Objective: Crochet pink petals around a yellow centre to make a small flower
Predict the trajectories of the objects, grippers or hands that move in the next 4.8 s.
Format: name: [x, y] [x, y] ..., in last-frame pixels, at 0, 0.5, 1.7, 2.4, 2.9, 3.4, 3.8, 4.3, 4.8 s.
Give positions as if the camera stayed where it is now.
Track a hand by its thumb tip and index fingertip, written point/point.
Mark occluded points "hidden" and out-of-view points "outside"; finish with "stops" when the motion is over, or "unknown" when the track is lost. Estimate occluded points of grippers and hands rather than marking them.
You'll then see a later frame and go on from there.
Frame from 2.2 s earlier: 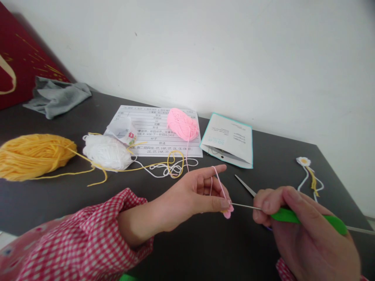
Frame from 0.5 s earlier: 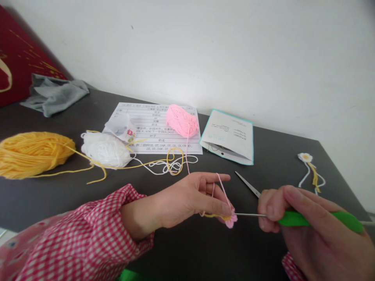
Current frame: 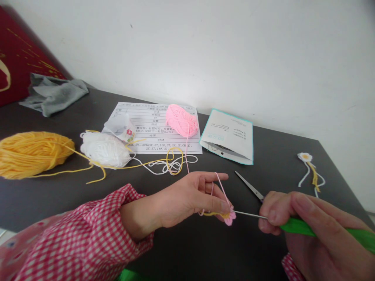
green-handled crochet hook: [316, 230] [314, 241] [278, 204] [270, 196] [265, 193] [271, 201] [270, 207] [235, 211] hidden
pink crochet flower with yellow centre: [229, 216] [228, 217] [222, 196] [219, 191] [228, 191] [228, 190] [225, 191] [227, 203] [228, 224]
left hand: [243, 213]/[237, 194] [241, 213]/[236, 190] [227, 185]/[226, 165] [235, 177]/[217, 154] [235, 182]/[218, 151] [241, 197]/[214, 152] [240, 201]/[211, 150] [236, 212]/[216, 164] [243, 235]/[236, 181]
right hand: [294, 196]/[275, 223] [292, 208]/[269, 232] [273, 177]/[259, 200] [269, 172]/[256, 194] [267, 171]/[257, 189] [276, 179]/[256, 196] [271, 187]/[245, 198] [223, 222]/[220, 215] unknown

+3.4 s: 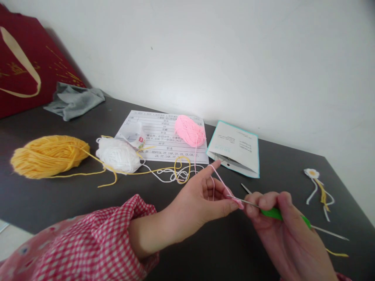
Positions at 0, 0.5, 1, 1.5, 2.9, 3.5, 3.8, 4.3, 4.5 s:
green-handled crochet hook: [281, 216] [281, 223] [244, 225] hidden [336, 277] [254, 233] [328, 278] [289, 225] [279, 220]
pink crochet flower with yellow centre: [237, 202] [233, 203] [235, 215] [238, 238] [237, 241] [240, 225] [241, 237] [237, 212] [237, 213]
left hand: [252, 211]/[221, 163] [250, 214]/[218, 161] [246, 226]/[223, 175] [255, 249]/[244, 193] [244, 247]/[251, 209] [248, 232]/[240, 193] [246, 242]/[253, 205] [254, 219]/[226, 173] [253, 220]/[218, 166]
right hand: [285, 195]/[267, 211] [281, 202]/[255, 212] [232, 235]/[228, 228] unknown

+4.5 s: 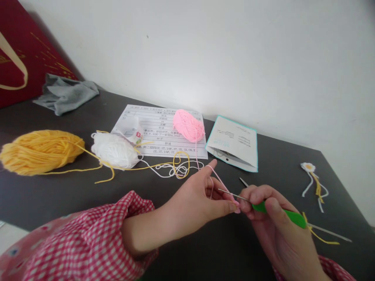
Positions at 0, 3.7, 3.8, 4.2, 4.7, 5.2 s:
green-handled crochet hook: [278, 212] [304, 240] [301, 220] [296, 212] [265, 203] [264, 204]
pink crochet flower with yellow centre: [236, 207] [233, 209] [234, 213] [240, 221] [235, 204] [235, 202]
left hand: [252, 213]/[216, 161] [232, 208]/[244, 195] [239, 214]/[243, 189] [257, 224]/[246, 189] [240, 205]/[242, 163] [246, 206]/[234, 156]
right hand: [271, 200]/[254, 204] [305, 222]/[276, 234] [291, 192]/[275, 221] [282, 184]/[279, 219] [255, 183]/[259, 202] [255, 183]/[257, 200]

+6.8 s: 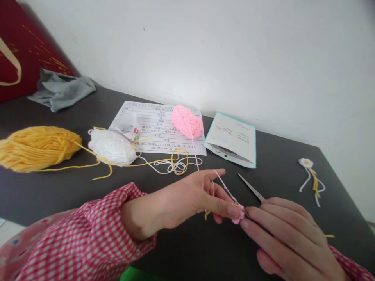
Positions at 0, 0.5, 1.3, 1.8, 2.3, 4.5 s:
green-handled crochet hook: [294, 239] [307, 255] [295, 217] [307, 232] [321, 251] hidden
pink crochet flower with yellow centre: [238, 215] [239, 222] [235, 205] [236, 215] [236, 228] [234, 222]
left hand: [255, 218]/[229, 172] [254, 228]/[240, 179] [257, 210]/[230, 165] [253, 219]/[248, 195] [247, 230]/[262, 201] [245, 230]/[263, 204]

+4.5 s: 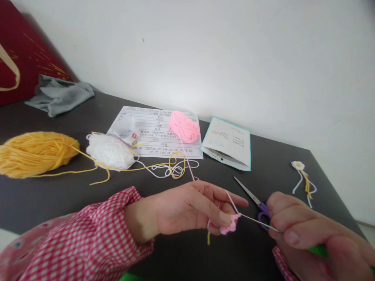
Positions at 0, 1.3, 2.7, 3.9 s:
green-handled crochet hook: hidden [301, 220] [301, 241] hidden
pink crochet flower with yellow centre: [229, 224] [224, 209] [222, 204] [224, 201]
left hand: [238, 231]/[256, 206] [244, 203]/[249, 190] [239, 200]/[241, 181] [244, 204]/[227, 164]

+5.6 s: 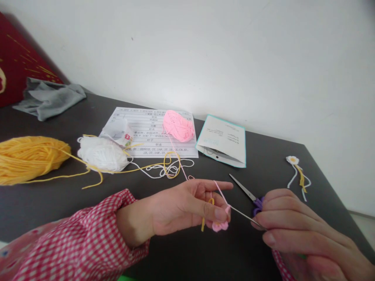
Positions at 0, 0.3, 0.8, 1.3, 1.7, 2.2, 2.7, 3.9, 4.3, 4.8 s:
green-handled crochet hook: [296, 250] [312, 229] [257, 245] [303, 246] [301, 210] hidden hidden hidden hidden hidden
pink crochet flower with yellow centre: [221, 221] [222, 225] [220, 208] [221, 222] [221, 223] hidden hidden hidden hidden hidden
left hand: [234, 221]/[240, 188] [235, 225]/[246, 193] [239, 206]/[217, 165] [237, 224]/[243, 192] [236, 227]/[247, 195] unknown
right hand: [315, 268]/[264, 246] [309, 210]/[278, 236] [243, 212]/[231, 222] [317, 258]/[273, 246] [296, 185]/[282, 222] unknown

